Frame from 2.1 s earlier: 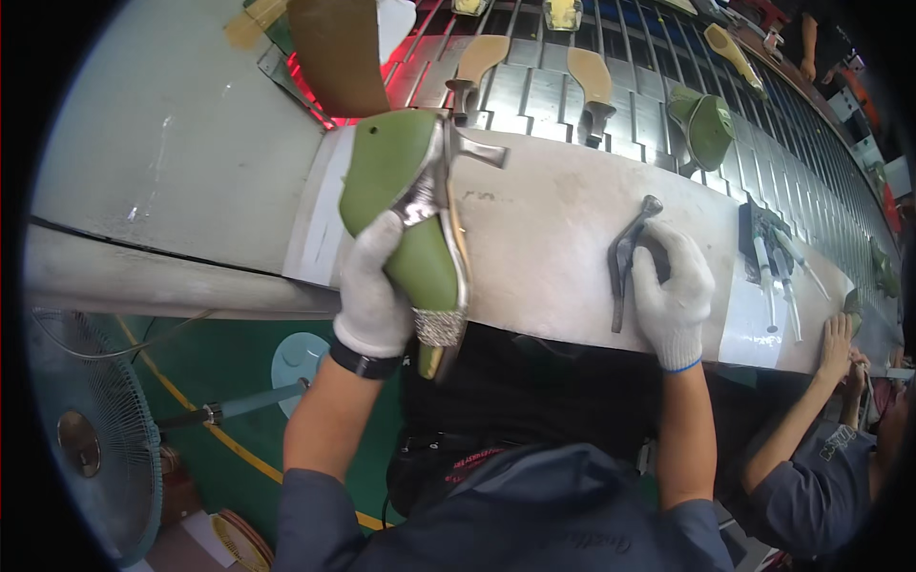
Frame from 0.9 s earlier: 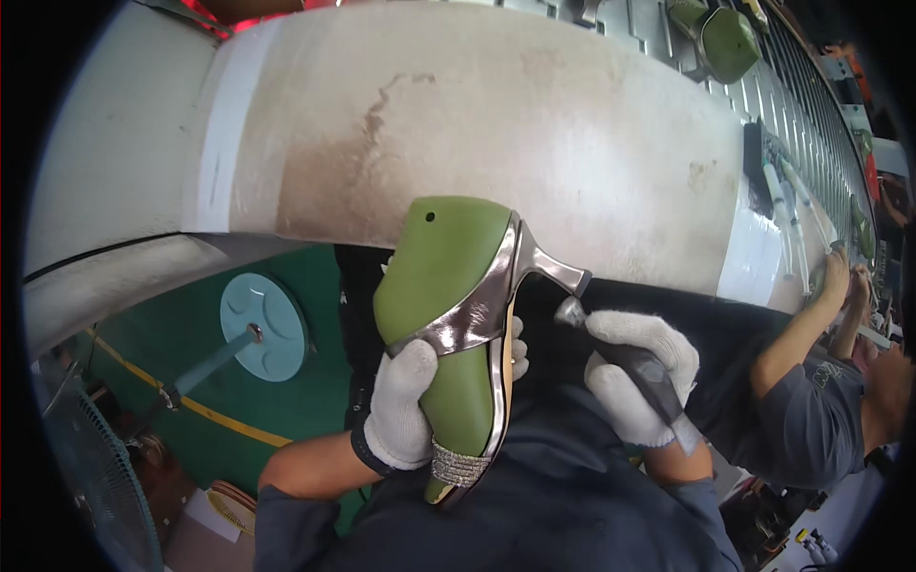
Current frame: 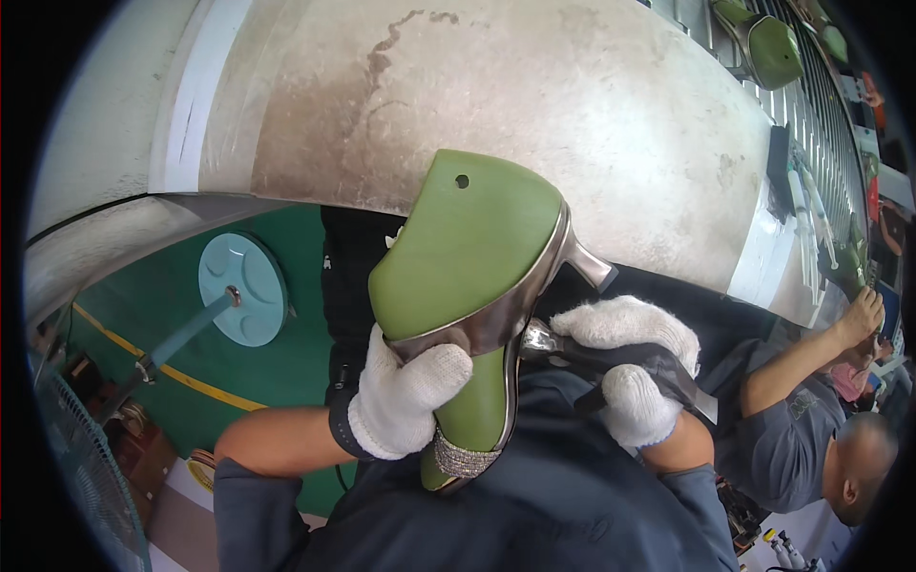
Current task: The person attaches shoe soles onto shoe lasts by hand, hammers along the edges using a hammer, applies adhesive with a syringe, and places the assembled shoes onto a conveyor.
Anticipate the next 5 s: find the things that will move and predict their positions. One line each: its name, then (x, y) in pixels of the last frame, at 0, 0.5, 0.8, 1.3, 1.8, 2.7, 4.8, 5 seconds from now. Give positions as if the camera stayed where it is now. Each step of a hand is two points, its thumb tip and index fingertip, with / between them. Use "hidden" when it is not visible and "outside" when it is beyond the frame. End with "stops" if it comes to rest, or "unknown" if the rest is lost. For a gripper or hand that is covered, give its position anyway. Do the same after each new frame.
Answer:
green last with assembled silver heeled sandal: (469, 307) (466, 309) (471, 302) (646, 170) outside (742, 6) stops
cobbler's hammer: (627, 365) (662, 343) (739, 234) (727, 179) (740, 179) (730, 185) stops
tan sole with silver heel: outside outside outside outside outside (661, 17) (619, 30) (612, 30)
green last with silver sandal upper: outside outside outside outside outside outside (398, 32) (398, 40)
left hand: (454, 337)/(471, 237) (448, 317)/(508, 273) (435, 297)/(504, 257) (667, 162)/(604, 161) outside outside (338, 124)/(234, 78) (346, 129)/(243, 79)
right hand: (594, 379)/(581, 325) (611, 347)/(575, 310) (717, 206)/(731, 150) (698, 189)/(712, 145) (688, 190)/(713, 149) (676, 25)/(701, 1) outside/(612, 36) (661, 1)/(610, 45)

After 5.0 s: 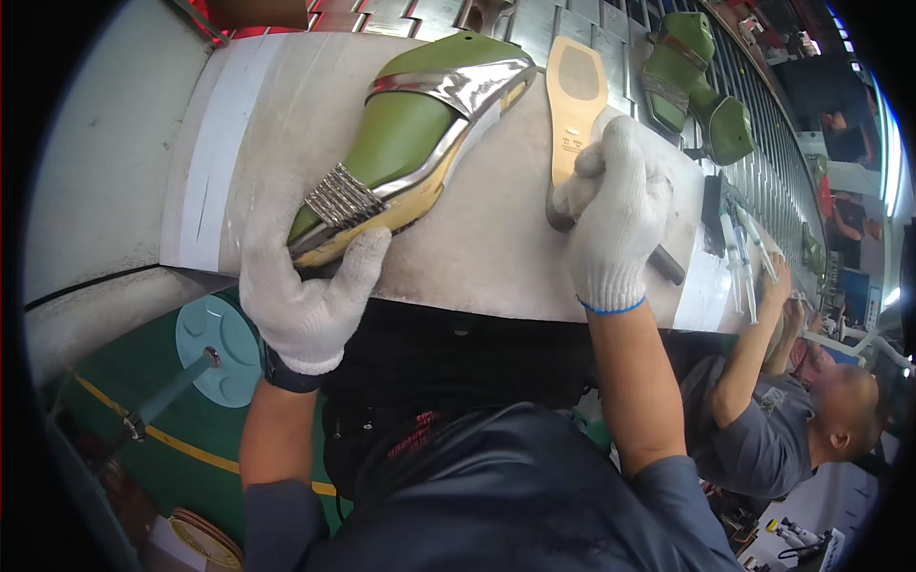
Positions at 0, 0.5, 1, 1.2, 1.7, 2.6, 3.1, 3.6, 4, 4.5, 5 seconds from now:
tan sole with silver heel: (574, 122) (578, 114) (540, 332) (597, 314) (575, 307) (620, 325) (622, 323) (568, 410) (531, 366) (674, 213) (667, 275)
green last with silver sandal upper: (412, 143) (328, 310) (407, 281) (684, 402) hidden (761, 507) (700, 502) hidden (789, 557) (705, 279) (768, 294)
left hand: (380, 224)/(294, 172) (273, 246)/(205, 148) outside outside unknown
right hand: (617, 116)/(575, 154) (572, 183)/(599, 158) (548, 351)/(524, 337) (586, 345)/(553, 336) (612, 390)/(563, 378) (641, 402)/(593, 377) (655, 389)/(604, 376) (551, 460)/(547, 444) (556, 454)/(546, 419) (718, 288)/(688, 207) (669, 375)/(650, 322)

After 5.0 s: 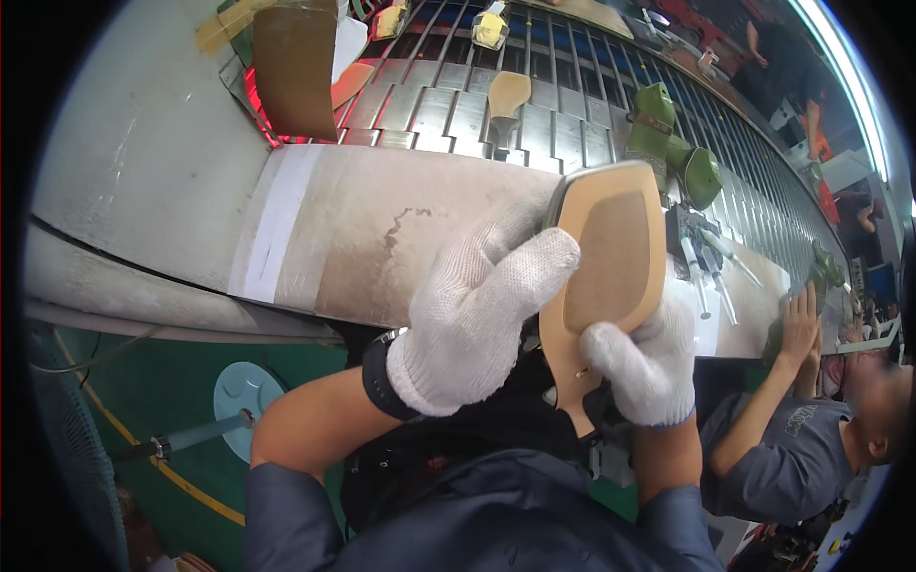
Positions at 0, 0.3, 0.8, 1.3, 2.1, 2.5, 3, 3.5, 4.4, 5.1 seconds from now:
tan sole with silver heel: (601, 279) (517, 318) (393, 370) (373, 352) (572, 290) (476, 294) (486, 329) (474, 324) (450, 281) (486, 286)
green last with silver sandal upper: (555, 207) (519, 216) (442, 315) (434, 305) (537, 228) (442, 306) (451, 316) (446, 317) (424, 289) (449, 290)
left hand: (564, 238)/(592, 184) (479, 207)/(516, 208) (351, 265)/(371, 237) (346, 262)/(344, 224) (414, 183)/(468, 185) (412, 157)/(441, 164) (449, 165)/(503, 212) (453, 170)/(504, 213) (408, 135)/(472, 183) (492, 135)/(512, 185)
right hand: (584, 326)/(566, 296) (509, 389)/(510, 361) (426, 403)/(448, 389) (407, 392)/(433, 375) (670, 217)/(639, 158) (526, 348)/(534, 312) (499, 310)/(496, 276) (498, 304)/(484, 253) (467, 317)/(483, 274) (483, 195)/(504, 212)

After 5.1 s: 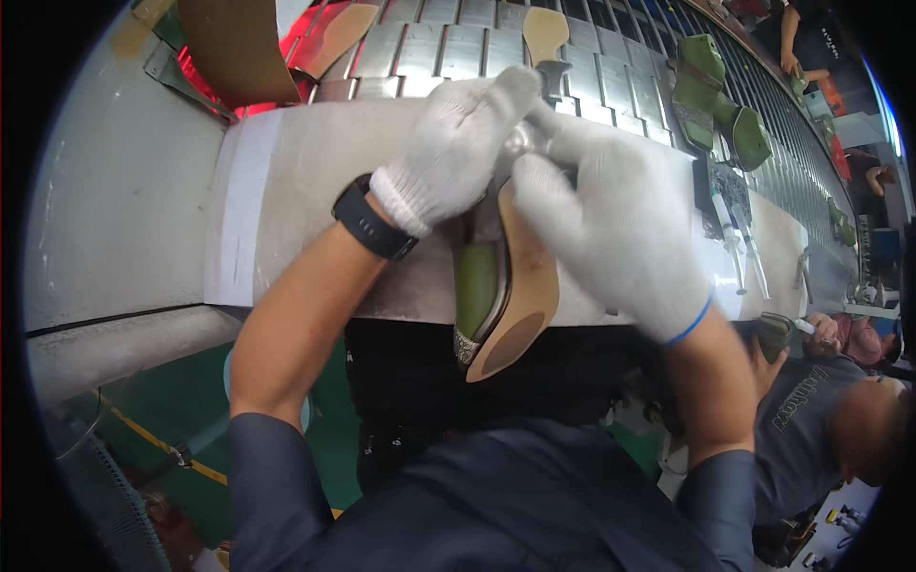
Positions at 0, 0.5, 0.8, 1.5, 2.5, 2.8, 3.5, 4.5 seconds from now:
tan sole with silver heel: (525, 265) (551, 260) (550, 264) (546, 267) (553, 270) (493, 225) (492, 294) (497, 295)
green last with silver sandal upper: (479, 272) (504, 266) (500, 265) (497, 272) (506, 263) (479, 190) (483, 242) (465, 202)
left hand: (525, 73)/(544, 132) (569, 120)/(569, 122) (556, 115)/(572, 117) (559, 117)/(573, 126) (578, 126)/(552, 124) (455, 254)/(394, 188) (494, 321)/(477, 244) (519, 284)/(470, 216)
right hand: (523, 155)/(543, 170) (549, 169)/(564, 152) (542, 184)/(548, 181) (530, 193)/(545, 163) (513, 183)/(537, 158) (517, 227)/(535, 169) (507, 304)/(506, 214) (526, 262)/(503, 194)

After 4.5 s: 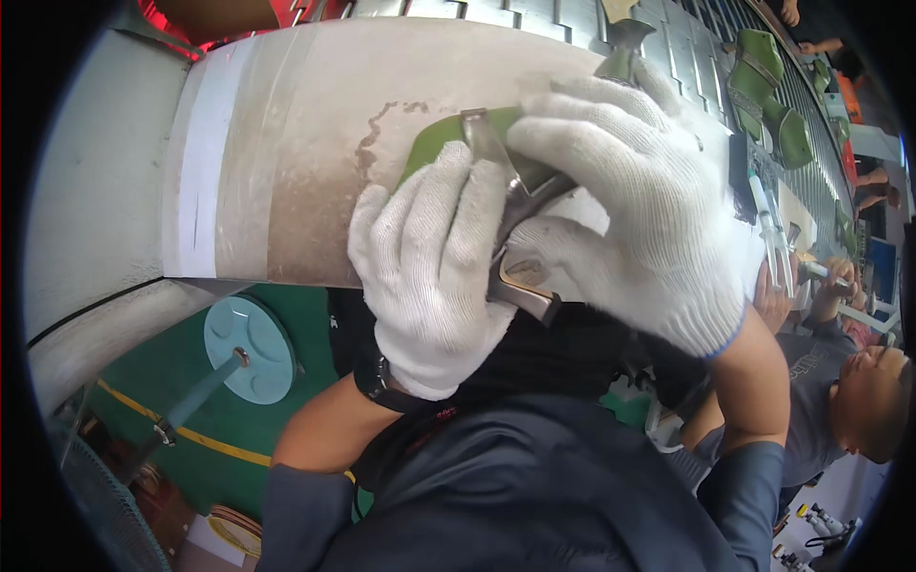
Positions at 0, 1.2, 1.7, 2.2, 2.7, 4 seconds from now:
cobbler's hammer: hidden (740, 162) (699, 166) (713, 76) (721, 172) (600, 306)
tan sole with silver heel: (515, 272) (598, 151) (597, 135) (603, 136) (591, 164) (537, 199)
green last with silver sandal upper: (479, 150) (562, 141) (565, 148) (586, 137) (579, 149) (517, 151)
left hand: (539, 256)/(487, 168) (563, 189)/(592, 65) (551, 191)/(590, 68) (554, 185)/(606, 64) (561, 162)/(610, 54) (489, 261)/(498, 102)
right hand: (552, 230)/(533, 143) (744, 129)/(695, 94) (681, 134)/(642, 108) (677, 43)/(651, 34) (667, 154)/(652, 103) (531, 280)/(545, 231)

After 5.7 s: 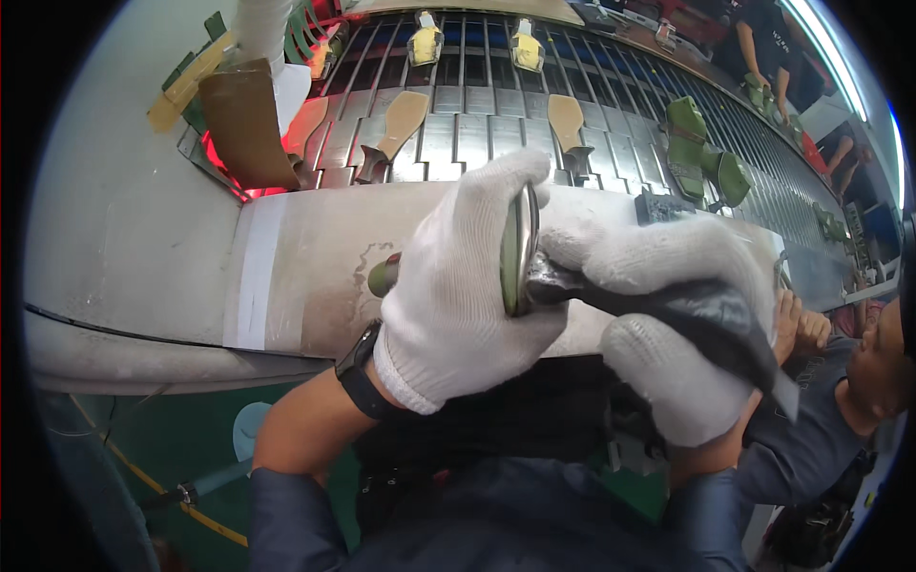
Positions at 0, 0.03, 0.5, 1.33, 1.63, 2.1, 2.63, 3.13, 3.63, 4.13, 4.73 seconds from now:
cobbler's hammer: (673, 307) (669, 303) (618, 434) (537, 390) (539, 355) (525, 281) (511, 256) (505, 243) (485, 202) (498, 236) (531, 301)
tan sole with silver heel: (534, 236) (534, 241) (466, 296) (456, 293) (458, 292) (460, 293) (460, 282) (456, 274) (465, 299) (459, 298) (451, 289)
green last with silver sandal upper: (508, 257) (510, 265) (419, 333) (414, 296) (413, 297) (415, 300) (419, 300) (419, 300) (412, 297) (409, 290) (410, 288)
left hand: (544, 281)/(546, 163) (543, 287)/(548, 172) (536, 397)/(514, 343) (464, 355)/(449, 332) (461, 358)/(455, 338) (470, 356)/(456, 344) (474, 360)/(463, 348) (479, 357)/(463, 344) (470, 350)/(464, 339) (475, 348)/(452, 330) (481, 350)/(450, 322)
right hand: (596, 373)/(610, 268) (599, 354)/(609, 255) (568, 454)/(555, 401) (494, 407)/(489, 367) (503, 374)/(495, 341) (495, 306)/(483, 291) (474, 284)/(470, 263) (463, 270)/(456, 254) (440, 236)/(436, 233) (458, 247)/(452, 247) (490, 322)/(481, 293)

